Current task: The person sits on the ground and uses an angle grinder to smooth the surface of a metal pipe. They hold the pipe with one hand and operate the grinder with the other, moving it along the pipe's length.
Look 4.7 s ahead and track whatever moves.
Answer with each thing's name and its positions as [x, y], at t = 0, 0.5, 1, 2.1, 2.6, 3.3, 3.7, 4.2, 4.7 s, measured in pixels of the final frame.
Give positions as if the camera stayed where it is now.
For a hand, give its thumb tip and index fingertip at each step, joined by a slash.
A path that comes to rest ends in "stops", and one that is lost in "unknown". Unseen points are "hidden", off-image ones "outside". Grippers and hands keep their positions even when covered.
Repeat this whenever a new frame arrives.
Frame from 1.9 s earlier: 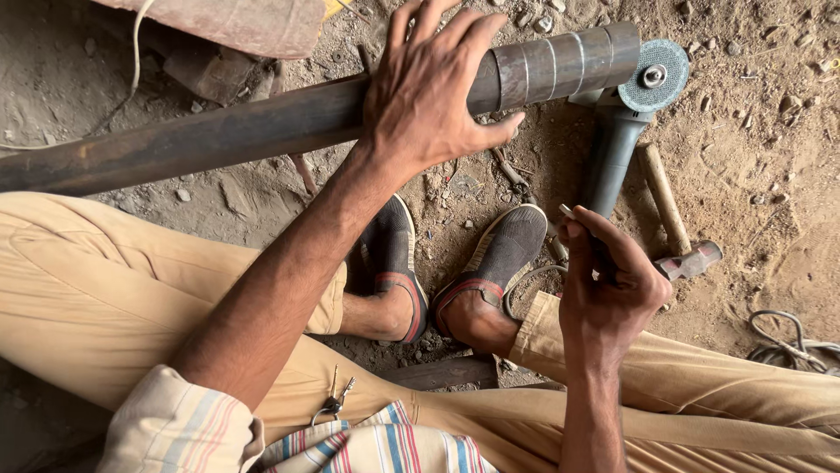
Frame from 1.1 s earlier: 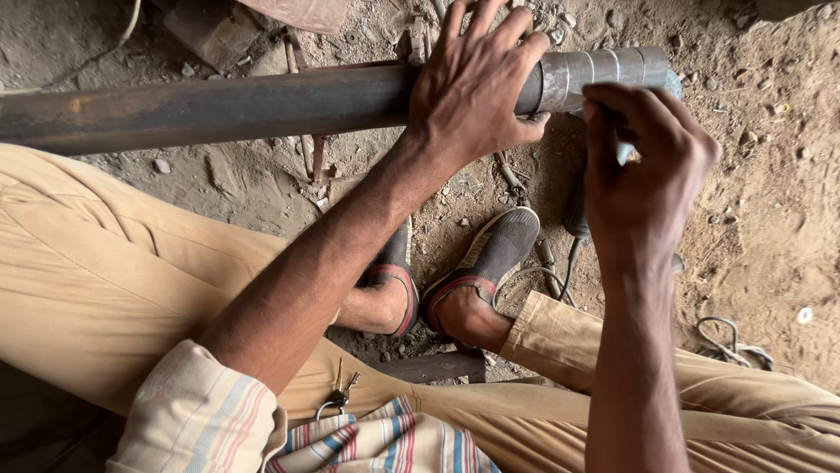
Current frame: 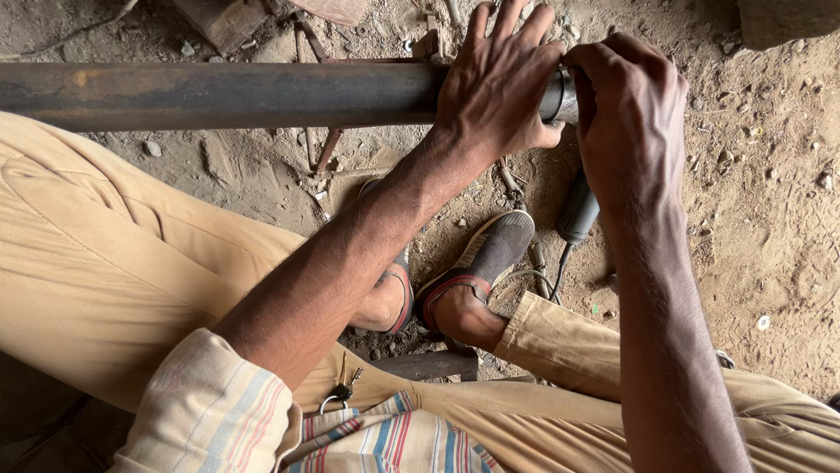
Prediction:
long dark metal pipe: [337, 95] [335, 92] [335, 92] [304, 71] [314, 76] [318, 75] [318, 74] [322, 73] [325, 73]
curved metal guide band: [566, 95] [569, 84] [567, 84] [537, 71] [533, 78] [538, 76] stops
left hand: [548, 118]/[549, 44] [546, 123]/[544, 51] [544, 119]/[539, 47] [507, 111]/[515, 14] [517, 109]/[532, 36] [524, 112]/[538, 29] [523, 113]/[540, 23] [521, 108]/[548, 19] [522, 113]/[545, 26]
right hand: [583, 65]/[577, 69] [574, 114]/[570, 113] [583, 115]/[575, 110] [593, 228]/[597, 222] [588, 226]/[592, 221] stops

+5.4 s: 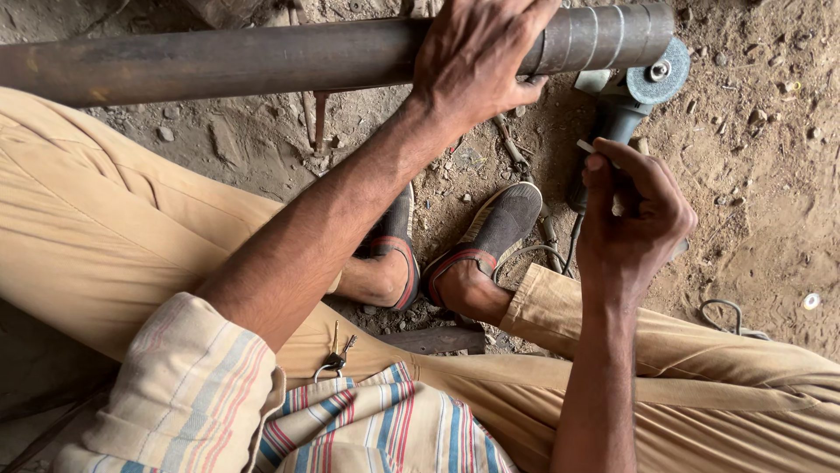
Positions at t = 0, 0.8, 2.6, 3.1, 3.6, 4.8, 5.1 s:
long dark metal pipe: [327, 56] [329, 57] hidden [327, 52] [328, 55] [341, 66] [342, 66]
small white chalk piece: [585, 146] [575, 162] [572, 162] [575, 160] hidden hidden hidden
curved metal guide band: [549, 41] [558, 43] hidden [539, 41] [556, 40] [579, 56] [577, 51]
right hand: [596, 156]/[600, 152] [586, 167]/[592, 160] [581, 169]/[585, 163] [585, 168]/[590, 159] [582, 63]/[574, 61] [587, 15]/[577, 19] [585, 28]/[575, 32]

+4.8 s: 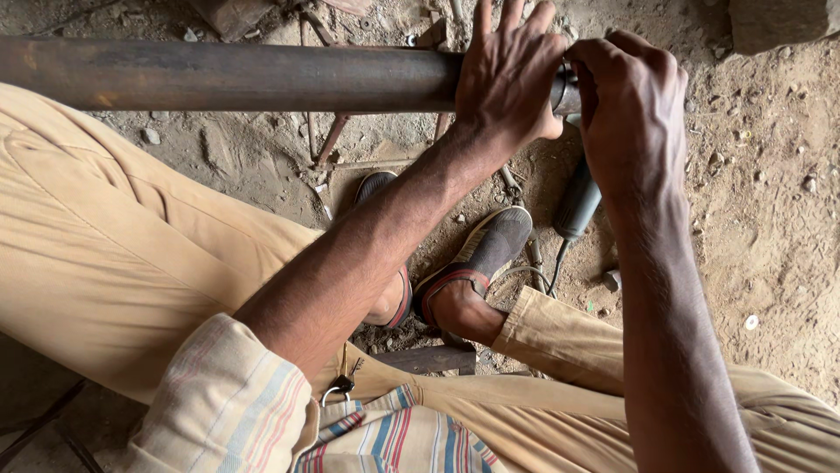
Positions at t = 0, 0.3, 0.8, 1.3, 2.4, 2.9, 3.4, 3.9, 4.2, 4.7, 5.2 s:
long dark metal pipe: [339, 79] [340, 78] [339, 77] [340, 76] [317, 68] [335, 79] [342, 84] [345, 83] [344, 81] [331, 76] [319, 70]
small white chalk piece: hidden hidden hidden hidden [581, 214] hidden hidden hidden hidden [602, 166] [567, 209]
curved metal guide band: [570, 92] [567, 87] [572, 75] [570, 79] [541, 74] [555, 86] [566, 98] [565, 97] [573, 75] [566, 82] [492, 74]
left hand: [546, 111]/[538, 57] [544, 111]/[540, 58] [545, 106]/[548, 47] [540, 108]/[550, 34] [523, 117]/[536, 12] [541, 121]/[553, 40] [553, 119]/[562, 45] [555, 117]/[562, 38] [556, 118]/[554, 49] [544, 114]/[553, 42] [481, 110]/[482, 46]
right hand: [586, 59]/[577, 62] [586, 71]/[575, 74] [578, 105]/[572, 100] [585, 124]/[579, 115] [593, 222]/[593, 218] [589, 93]/[580, 99] [590, 76]/[582, 81] [586, 75]/[579, 82] [578, 99]/[573, 100] [615, 173]/[612, 171] [579, 217]/[581, 208]

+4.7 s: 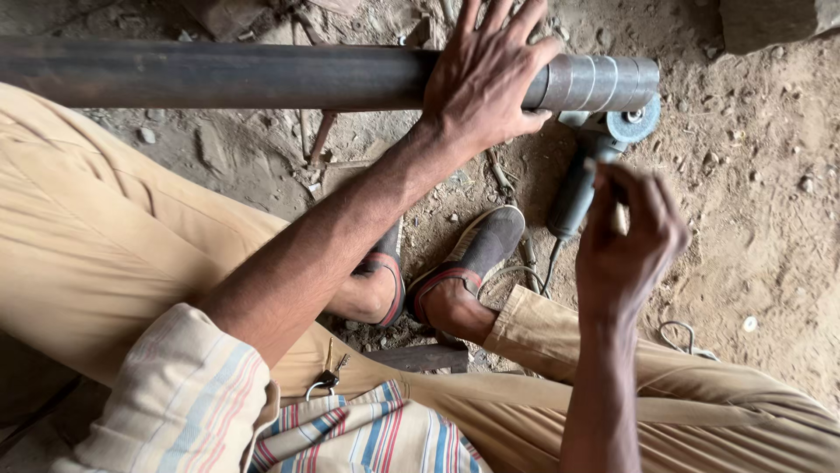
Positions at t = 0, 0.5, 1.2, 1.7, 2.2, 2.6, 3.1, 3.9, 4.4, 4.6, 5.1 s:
long dark metal pipe: [325, 78] [311, 71] [283, 67] [263, 60] [249, 54] [258, 56] [277, 69] [277, 76] [280, 71] [286, 75] [308, 85]
small white chalk piece: [591, 164] [557, 207] [542, 200] [550, 201] [549, 193] [548, 192] [521, 181] [509, 183] [517, 185] [517, 190] [507, 198]
curved metal guide band: [556, 83] [483, 75] [452, 70] [450, 67] [448, 62] [464, 65] [474, 76] [474, 82] [472, 78] [481, 83] [496, 94]
left hand: [536, 114]/[543, 43] [472, 110]/[472, 46] [330, 106]/[320, 27] [271, 97]/[259, 18] [254, 98]/[234, 17] [319, 107]/[328, 33] [445, 122]/[463, 47] [446, 129]/[464, 51] [465, 115]/[471, 41] [473, 119]/[482, 43] [486, 132]/[497, 55]
right hand: [604, 171]/[601, 169] [569, 215]/[570, 206] [553, 207]/[554, 196] [560, 208]/[562, 196] [558, 200]/[562, 190] [555, 201]/[559, 191] [527, 192]/[529, 182] [511, 192]/[512, 180] [522, 193]/[523, 185] [519, 196]/[520, 187] [511, 206]/[512, 197]

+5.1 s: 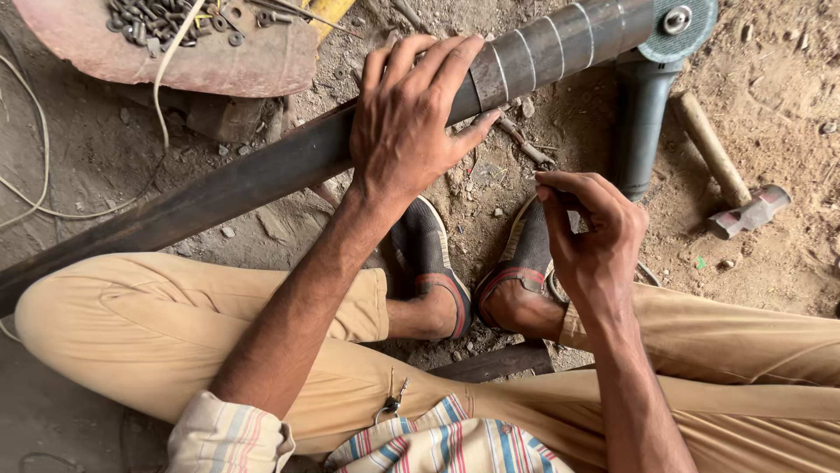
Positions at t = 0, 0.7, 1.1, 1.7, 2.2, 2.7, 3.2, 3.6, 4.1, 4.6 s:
long dark metal pipe: [308, 154] [311, 154] [311, 154] [308, 150] [316, 138] [336, 139] [352, 146] [350, 141] [351, 137] [356, 137]
small white chalk piece: [537, 180] [536, 183] [535, 185] [539, 179] [552, 162] [571, 93] [524, 18] [562, 34] hidden hidden
curved metal guide band: [488, 75] [487, 79] [485, 79] [487, 72] [510, 50] [530, 52] [555, 53] [548, 53] [555, 47] [569, 46]
left hand: [496, 117]/[471, 38] [496, 117]/[470, 37] [494, 119]/[470, 37] [485, 125]/[444, 16] [489, 103]/[455, 19] [544, 96]/[496, 5] [554, 88]/[509, 14] [545, 86]/[505, 17] [549, 80]/[502, 13] [561, 69]/outside
right hand: [544, 187]/[541, 178] [540, 190]/[538, 180] [539, 192]/[537, 182] [546, 185]/[544, 175] [563, 169]/[562, 163] [586, 97]/[586, 91] [548, 3]/[533, 10] [592, 21]/[573, 21] [526, 21]/[525, 5] [516, 11]/outside

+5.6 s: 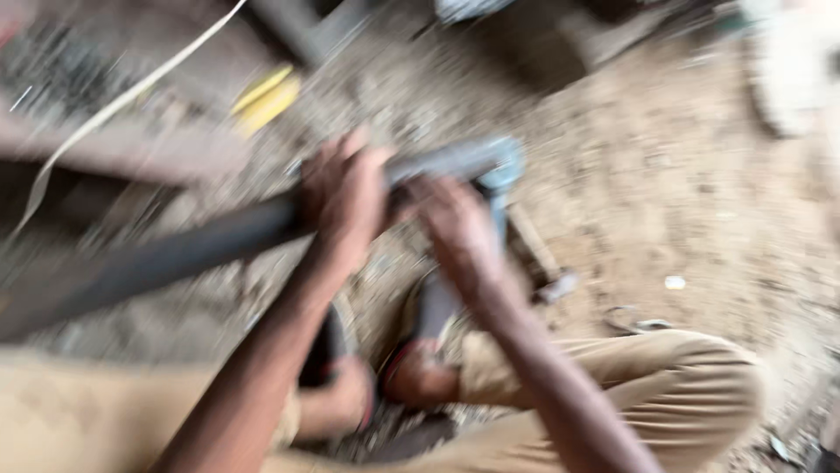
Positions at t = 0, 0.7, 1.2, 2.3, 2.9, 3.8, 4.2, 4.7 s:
long dark metal pipe: [262, 223] [224, 227] [231, 221] [233, 221] [238, 223] [228, 222] [209, 217] [202, 220]
curved metal guide band: hidden [403, 164] [408, 164] [410, 159] [413, 168] [410, 166] [391, 162] [384, 165]
left hand: [387, 161]/[379, 153] [397, 176]/[378, 144] [386, 176]/[377, 149] [410, 179]/[379, 143] [409, 188]/[378, 146] [407, 210]/[365, 128] [357, 195]/[336, 145] [384, 194]/[353, 119]
right hand: [424, 208]/[412, 180] [413, 197]/[405, 177] [413, 207]/[406, 191] [411, 184]/[407, 180] [406, 151]/[401, 154] [500, 185]/[501, 190] [528, 275]/[527, 268] [508, 271]/[510, 266]

